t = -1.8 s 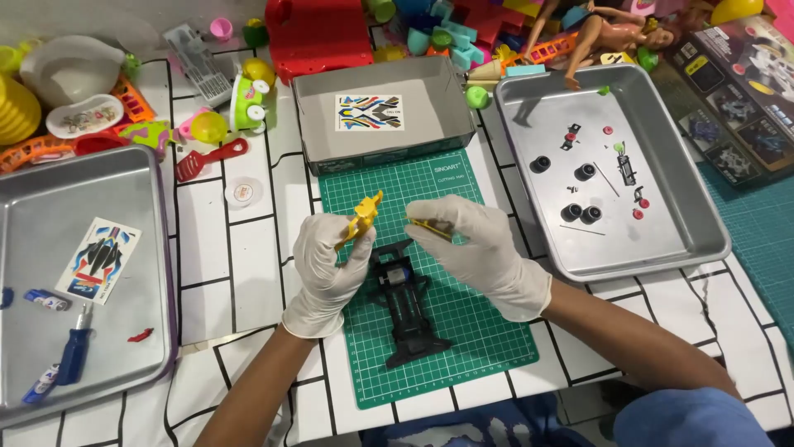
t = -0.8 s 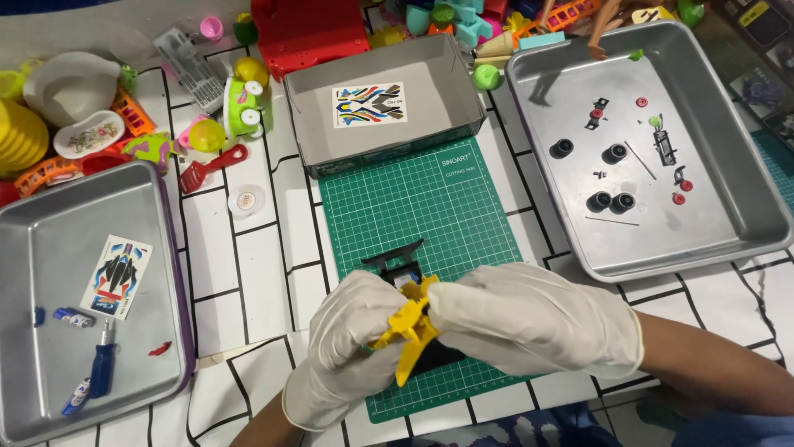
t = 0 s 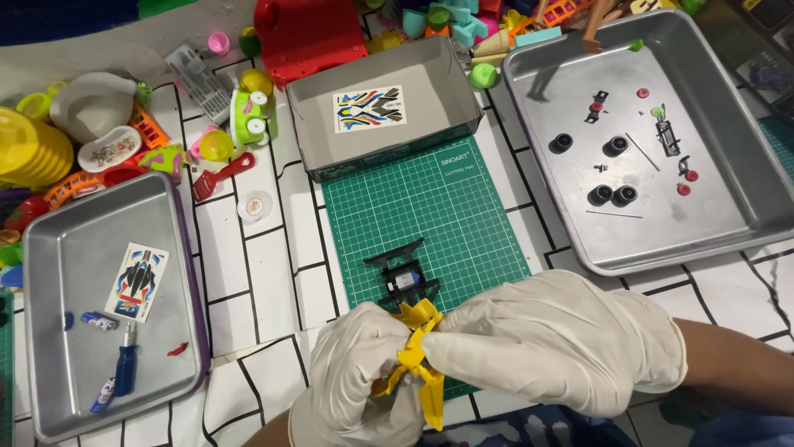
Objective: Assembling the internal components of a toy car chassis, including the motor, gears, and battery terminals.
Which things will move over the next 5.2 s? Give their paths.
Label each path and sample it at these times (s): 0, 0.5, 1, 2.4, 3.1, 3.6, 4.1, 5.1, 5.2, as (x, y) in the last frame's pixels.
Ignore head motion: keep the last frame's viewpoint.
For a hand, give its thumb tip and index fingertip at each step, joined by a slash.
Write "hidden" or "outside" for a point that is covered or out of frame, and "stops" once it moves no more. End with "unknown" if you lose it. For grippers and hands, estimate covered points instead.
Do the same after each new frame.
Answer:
yellow toy car body shell: (417, 354) (423, 349) (428, 346) (423, 386) (427, 379) (411, 347) (453, 310) (728, 176) (724, 179)
left hand: (450, 336)/(446, 325) (409, 356)/(403, 338) (449, 366)/(423, 335) (448, 430)/(419, 377) (440, 402)/(433, 371) unknown
right hand: (469, 350)/(463, 347) (502, 370)/(453, 335) (490, 376)/(452, 345) (443, 414)/(419, 370) (440, 408)/(418, 360) (430, 354)/(406, 335) (462, 327)/(443, 281) (716, 134)/(692, 137) (709, 135)/(681, 137)

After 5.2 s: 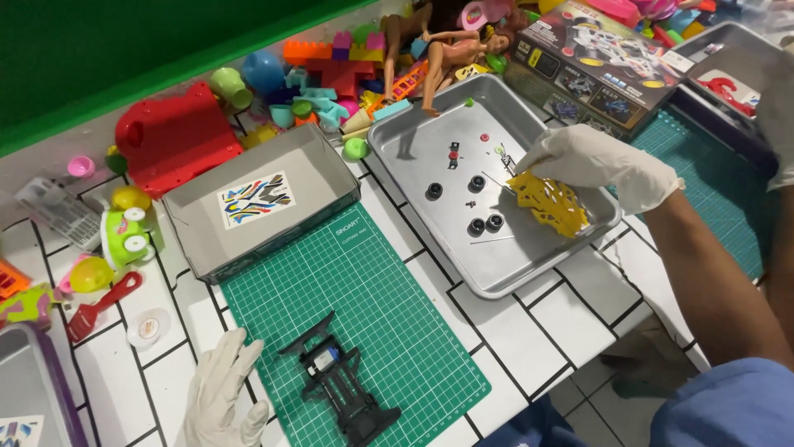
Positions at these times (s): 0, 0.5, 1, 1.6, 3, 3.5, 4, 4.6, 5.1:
yellow toy car body shell: (548, 204) (564, 203) (580, 189) (535, 188) (530, 214) stops
long black slotted chassis part: (509, 163) (514, 168) (482, 191) (482, 191) (482, 191) (482, 191) hidden hidden hidden
small black bracket: (454, 154) (454, 154) (454, 154) (454, 154) (454, 154) (454, 154) (437, 177) stops
right hand: (535, 167)/(520, 171) (515, 148)/(548, 172) (531, 95)/(533, 132) (493, 106)/(509, 126) (483, 142)/(468, 145) (474, 121)/(456, 123) (454, 180)/(442, 169) (453, 181)/(444, 180) (452, 165)/(443, 160)

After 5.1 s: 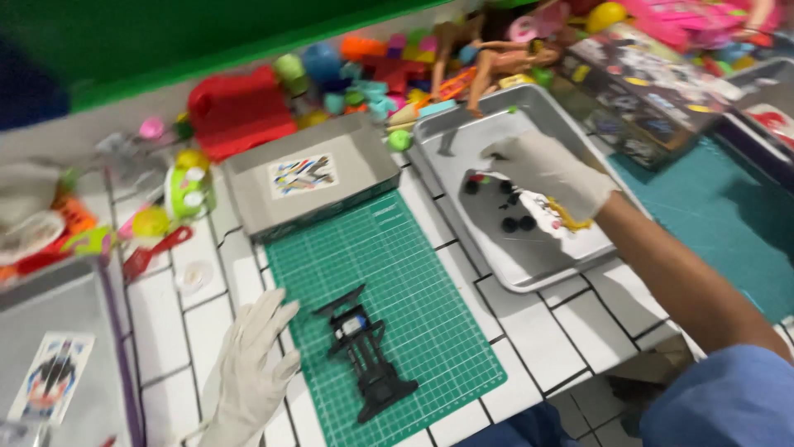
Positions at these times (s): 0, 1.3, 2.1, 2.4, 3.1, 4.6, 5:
black toy wheel: (526, 223) (526, 223) hidden hidden (514, 203) (497, 253) (497, 253)
left hand: (297, 354)/(291, 305) (326, 337)/(318, 304) stops
right hand: (493, 164)/(484, 159) (487, 200)/(491, 194) (516, 206)/(512, 212) (516, 223)/(509, 216) (486, 176)/(479, 180) (507, 208)/(492, 197) (516, 198)/(508, 201)

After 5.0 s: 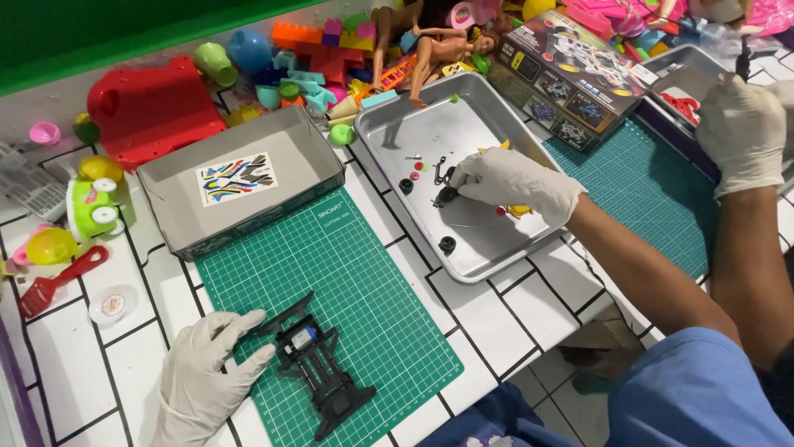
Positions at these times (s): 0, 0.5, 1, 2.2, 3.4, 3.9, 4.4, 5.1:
yellow toy car body shell: (516, 209) (516, 209) (516, 209) (516, 209) (507, 180) (510, 162) (487, 148) (464, 132)
right hand: (463, 187)/(456, 190) (474, 189)/(468, 191) (460, 192)/(454, 181) (449, 209)/(442, 204) (511, 185)/(503, 167) (513, 185)/(514, 141) (493, 177)/(490, 139) (465, 164)/(453, 163)

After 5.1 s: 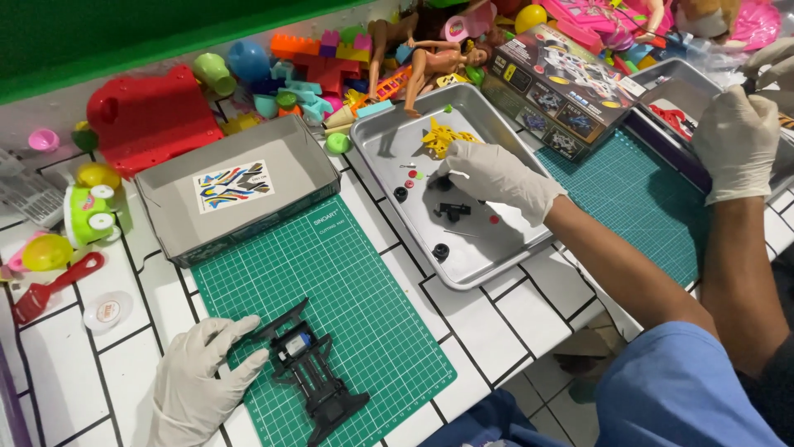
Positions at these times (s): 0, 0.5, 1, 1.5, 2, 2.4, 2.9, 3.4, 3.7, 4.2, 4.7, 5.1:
tiny black clip: hidden hidden hidden (485, 185) (483, 176) (514, 247) stops
small silver metal pin: (408, 165) (408, 165) (408, 165) (408, 165) (408, 165) (408, 165) (408, 165) (410, 166) (412, 160) (416, 161) (328, 325) (302, 342)
left hand: (264, 352)/(253, 322) (265, 353)/(255, 323) (266, 353)/(255, 322) (265, 353)/(255, 323) (266, 353)/(256, 324) (267, 353)/(257, 323) (269, 354)/(258, 324) (269, 352)/(257, 325) (272, 351)/(258, 323) (268, 349)/(253, 317) (329, 360)/(305, 335) (297, 346)/(296, 343)
right hand: (457, 175)/(445, 174) (459, 191)/(448, 191) (484, 200)/(477, 190) (499, 191)/(486, 187) (498, 182)/(482, 165) (488, 193)/(466, 179) (477, 198)/(461, 190) (425, 168)/(414, 175) (425, 161)/(416, 165) (414, 168)/(415, 169) (333, 322)/(320, 322) (305, 345)/(299, 341)

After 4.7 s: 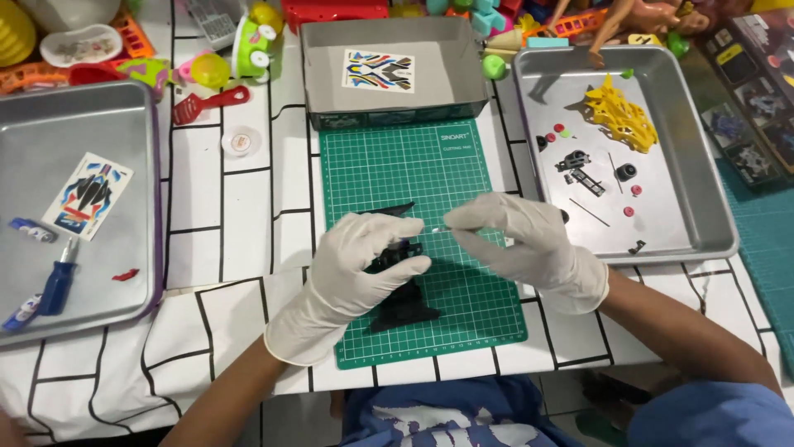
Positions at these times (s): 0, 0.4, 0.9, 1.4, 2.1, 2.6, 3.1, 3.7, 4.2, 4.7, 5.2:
small silver metal pin: (438, 230) (407, 235) (399, 231) (395, 239) stops
left hand: (432, 260)/(420, 227) (405, 235)/(407, 231) (402, 229)/(400, 236) (385, 226)/(402, 235) (395, 239)/(383, 268) (397, 235)/(392, 268) (397, 239)/(392, 265) (392, 245)/(394, 248) (395, 240)/(389, 264) (394, 241)/(385, 265) (400, 244)/(390, 268)
right hand: (451, 227)/(445, 219) (418, 235)/(422, 226) (413, 240)/(410, 226) (396, 245)/(398, 235) (407, 242)/(401, 235) (401, 247)/(412, 237) (396, 239)/(417, 236) (406, 245)/(420, 228) (396, 248)/(414, 241) (402, 250)/(412, 231) (403, 242)/(405, 235)

